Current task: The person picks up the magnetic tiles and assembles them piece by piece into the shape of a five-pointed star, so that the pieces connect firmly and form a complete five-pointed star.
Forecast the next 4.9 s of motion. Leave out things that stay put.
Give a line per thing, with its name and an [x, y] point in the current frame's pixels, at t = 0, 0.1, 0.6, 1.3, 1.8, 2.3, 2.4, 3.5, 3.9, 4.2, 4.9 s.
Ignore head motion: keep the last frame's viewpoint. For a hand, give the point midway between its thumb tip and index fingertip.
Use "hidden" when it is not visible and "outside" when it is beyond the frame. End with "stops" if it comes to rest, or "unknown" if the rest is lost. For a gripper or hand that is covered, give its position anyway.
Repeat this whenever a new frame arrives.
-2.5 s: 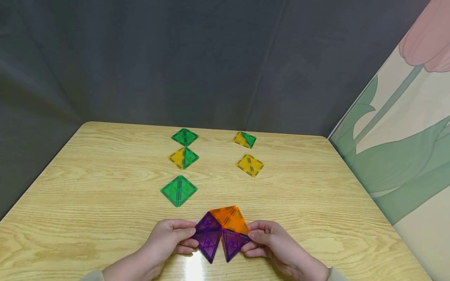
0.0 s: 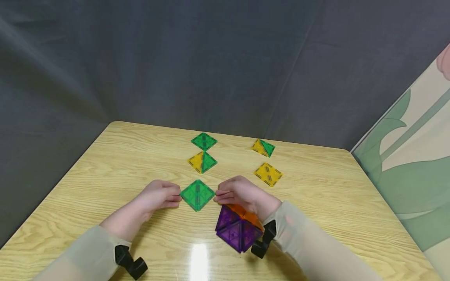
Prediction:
green magnetic tile diamond: [198, 195] [198, 195] [198, 195] [198, 195] [197, 197] [208, 191] [216, 190] [239, 198] [237, 201] stops
left hand: [185, 191] [187, 192] [185, 189] [184, 191] [188, 194] [197, 187] [205, 185] [229, 196] [229, 199] [229, 199] [239, 166]
right hand: [224, 189] [222, 189] [224, 188] [225, 189] [217, 193] [228, 188] [236, 188] [257, 198] [255, 200] [254, 199] [282, 171]

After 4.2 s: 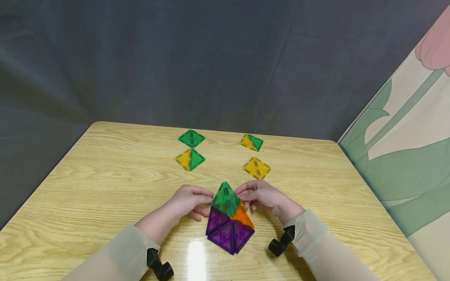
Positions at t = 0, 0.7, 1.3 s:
yellow magnetic tile diamond: [257, 168] [255, 169] [233, 169]
left hand: [217, 196] [227, 163] [220, 159]
right hand: [243, 195] [271, 165] [256, 166]

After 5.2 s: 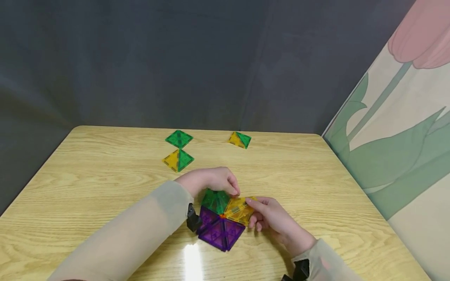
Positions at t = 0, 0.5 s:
left hand: [243, 193] [199, 154]
right hand: [248, 204] [264, 184]

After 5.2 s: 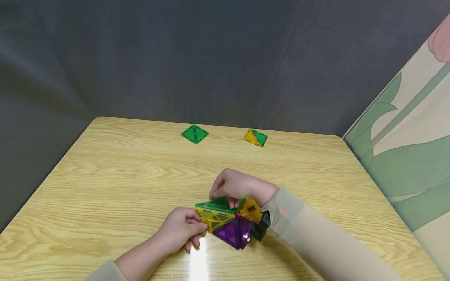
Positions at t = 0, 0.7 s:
left hand: [212, 228] [176, 155]
right hand: [216, 196] [242, 137]

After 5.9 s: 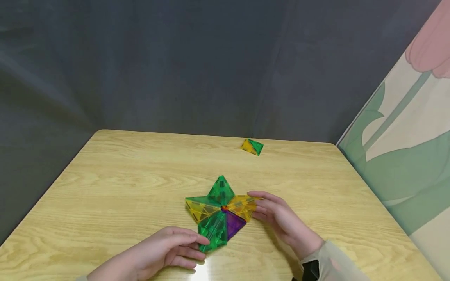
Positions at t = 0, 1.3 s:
purple and orange magnetic tile pentagon: [233, 221] [216, 196]
green magnetic tile diamond: [221, 191] [212, 170]
yellow magnetic tile diamond: [243, 207] [229, 186]
yellow and green magnetic tile diamond: [201, 208] [195, 180]
green magnetic tile diamond: [213, 229] [197, 202]
left hand: [207, 240] [230, 133]
right hand: [256, 197] [276, 151]

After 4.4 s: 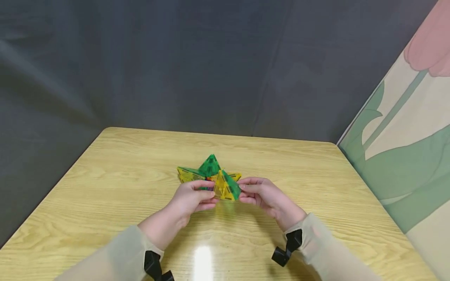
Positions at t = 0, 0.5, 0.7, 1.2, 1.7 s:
yellow and green magnetic tile diamond: [227, 186] [221, 194] [219, 193] stops
left hand: [221, 189] [217, 204] [214, 203] [213, 207] [196, 203]
right hand: [244, 186] [237, 193] [235, 192] [234, 192] [240, 191]

